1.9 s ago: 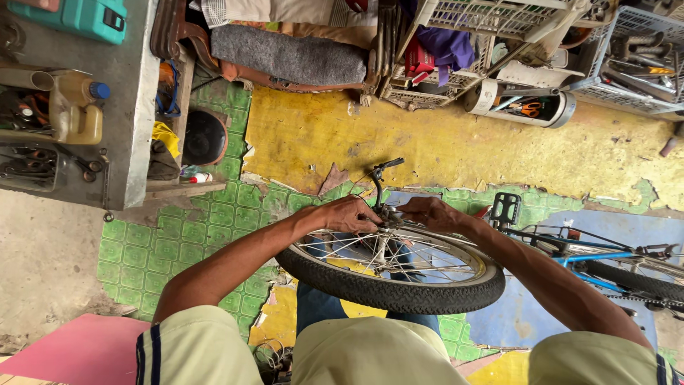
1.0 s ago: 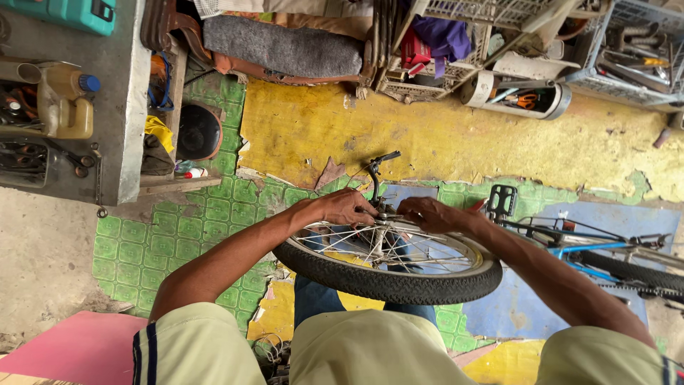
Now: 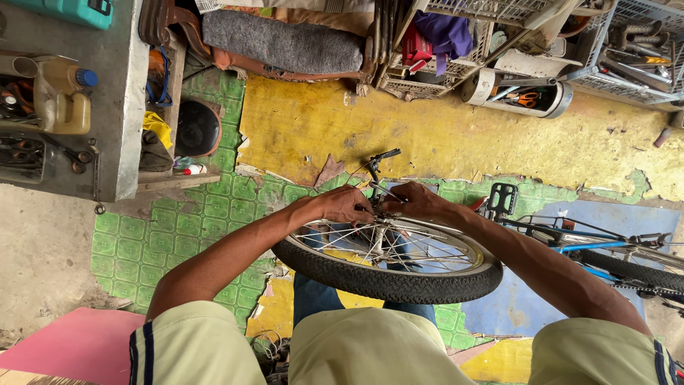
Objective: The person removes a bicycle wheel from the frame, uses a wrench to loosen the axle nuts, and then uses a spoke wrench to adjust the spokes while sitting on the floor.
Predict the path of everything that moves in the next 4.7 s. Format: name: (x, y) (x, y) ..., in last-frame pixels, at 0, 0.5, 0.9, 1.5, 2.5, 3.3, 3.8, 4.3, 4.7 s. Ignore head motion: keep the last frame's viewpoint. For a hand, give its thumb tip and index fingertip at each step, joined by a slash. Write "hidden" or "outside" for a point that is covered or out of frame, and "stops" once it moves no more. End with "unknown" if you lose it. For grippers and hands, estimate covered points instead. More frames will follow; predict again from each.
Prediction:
bicycle wheel with black tire: (385, 248) (385, 249) (386, 247) (384, 248) (382, 270) (383, 276) (390, 249) stops
steel socket wrench: (389, 194) (389, 195) (398, 196) (426, 223) (442, 261) (413, 264) (415, 285) (396, 269) (395, 264)
bunch of open-end wrenches: hidden hidden hidden hidden hidden hidden (379, 196) (393, 192) (394, 196)
left hand: (372, 222)/(368, 219) (371, 222)/(367, 219) (370, 220)/(365, 219) (353, 211)/(351, 212) (349, 278)/(358, 250) (340, 278)/(351, 244) (378, 210)/(363, 206) (392, 210)/(382, 210) (394, 212)/(392, 210)
right hand: (386, 210)/(390, 214) (382, 210)/(390, 214) (391, 205)/(392, 207) (422, 232)/(427, 234) (435, 288)/(455, 274) (410, 294)/(432, 272) (404, 279)/(389, 273) (385, 261)/(368, 259) (386, 259)/(368, 257)

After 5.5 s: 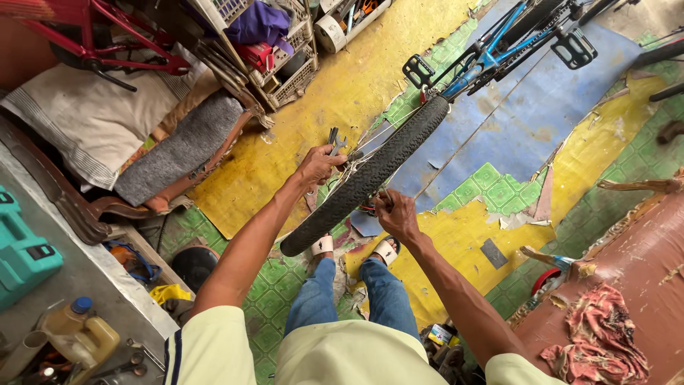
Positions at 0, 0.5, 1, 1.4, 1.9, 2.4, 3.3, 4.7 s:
steel socket wrench: (385, 197) (396, 190) (394, 192) (398, 191) (400, 198) (402, 198) (395, 194) (262, 282)
bunch of open-end wrenches: (333, 144) (336, 145) (335, 144) (342, 149) (347, 153) (350, 153) (349, 149) (268, 245)
left hand: (347, 156)/(342, 159) (355, 157)/(345, 159) (352, 160)/(338, 164) (355, 159)/(346, 153) (351, 158)/(341, 162) (350, 158)/(339, 158) (352, 159)/(338, 163) (316, 227)/(328, 219)
right hand: (375, 200)/(381, 205) (382, 193)/(379, 201) (378, 196)/(378, 200) (385, 196)/(380, 198) (375, 201)/(376, 193) (369, 199)/(377, 195) (370, 193)/(374, 201) (316, 235)/(307, 199)

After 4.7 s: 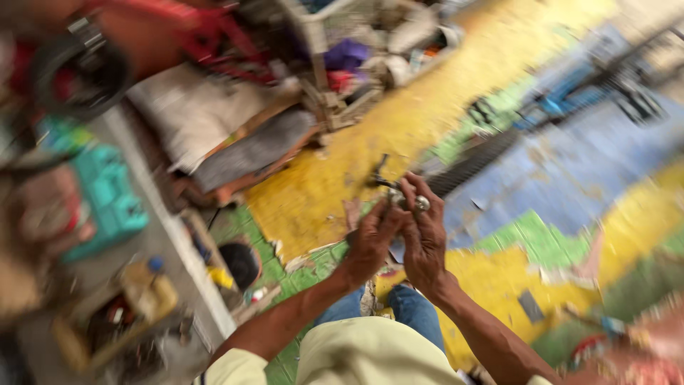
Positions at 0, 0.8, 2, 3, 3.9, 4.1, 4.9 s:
bicycle wheel with black tire: (444, 184) (444, 184) (444, 184) (437, 168) (440, 181) (443, 178) (452, 165)
steel socket wrench: (420, 203) (235, 288) (179, 328) (198, 323) stops
bunch of open-end wrenches: (394, 199) (220, 290) (177, 321) (207, 311) stops
left hand: (400, 214)/(408, 211) (261, 273)/(274, 269) (203, 308)/(191, 314) (431, 201)/(415, 169) (423, 204)/(419, 182) (424, 205)/(420, 184) (419, 201)/(417, 178)
right hand: (407, 216)/(404, 184) (256, 263)/(258, 248) (320, 274)/(322, 264) (443, 147)/(439, 144) (438, 156)/(437, 160) (437, 157)/(438, 158) (438, 150)/(437, 159)

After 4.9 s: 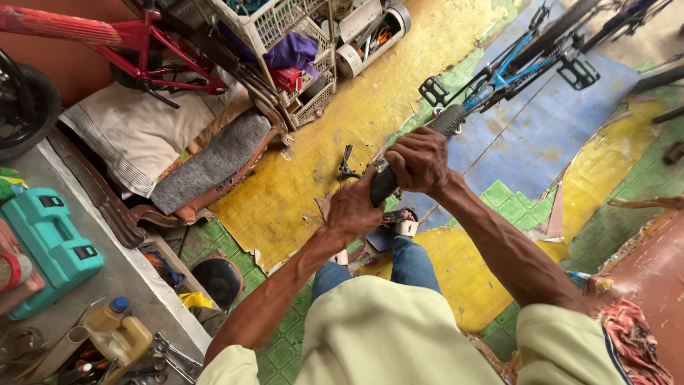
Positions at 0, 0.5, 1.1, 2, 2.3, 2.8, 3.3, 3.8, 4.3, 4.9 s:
bicycle wheel with black tire: (411, 158) (413, 161) (398, 164) (399, 164) (399, 165) (399, 163) (399, 166) (398, 169) (396, 197) (404, 200)
left hand: (382, 202)/(377, 180) (378, 206)/(375, 182) (375, 208)/(368, 185) (374, 209)/(369, 186) (374, 209)/(368, 187) (372, 207)/(367, 183) (376, 208)/(370, 186) (383, 218)/(372, 190) (358, 161)/(360, 171) (371, 171)/(376, 175)
right hand: (391, 152)/(392, 159) (384, 153)/(387, 162) (403, 203)/(396, 193) (379, 203)/(399, 211) (391, 197)/(397, 211) (390, 192)/(398, 207) (390, 194)/(397, 208) (392, 198)/(398, 212) (405, 218)/(405, 221) (407, 209)/(410, 221)

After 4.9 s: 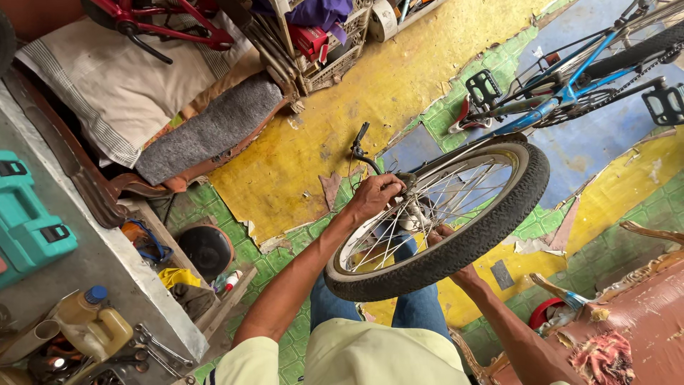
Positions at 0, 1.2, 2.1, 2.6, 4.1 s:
bicycle wheel with black tire: (430, 218) (427, 218) (418, 212) (476, 210) (418, 242)
left hand: (401, 186)/(404, 189) (409, 183)/(389, 195) (402, 190)/(382, 184) (439, 267)/(424, 222) (368, 303)/(351, 275)
right hand: (432, 233)/(433, 245) (427, 248)/(428, 240) (432, 240)/(432, 237) (563, 165)/(521, 150) (398, 238)/(416, 243)

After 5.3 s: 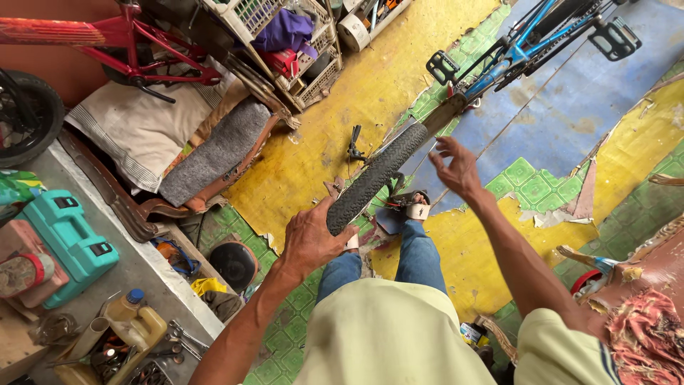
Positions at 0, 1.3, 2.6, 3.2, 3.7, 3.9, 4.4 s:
bicycle wheel with black tire: (376, 179) (359, 196) (353, 205) (322, 236) (248, 264) stops
left hand: (353, 231)/(335, 204) (327, 250)/(318, 234) (321, 258)/(307, 231) (282, 299)/(273, 280) (221, 336)/(210, 323) (218, 323)/(209, 308) (226, 316)/(220, 306)
right hand: (433, 152)/(442, 135) (422, 149)/(418, 138) (429, 153)/(424, 142) (432, 150)/(425, 141) (417, 135)/(416, 129) (369, 168)/(362, 159) (331, 201)/(330, 193)

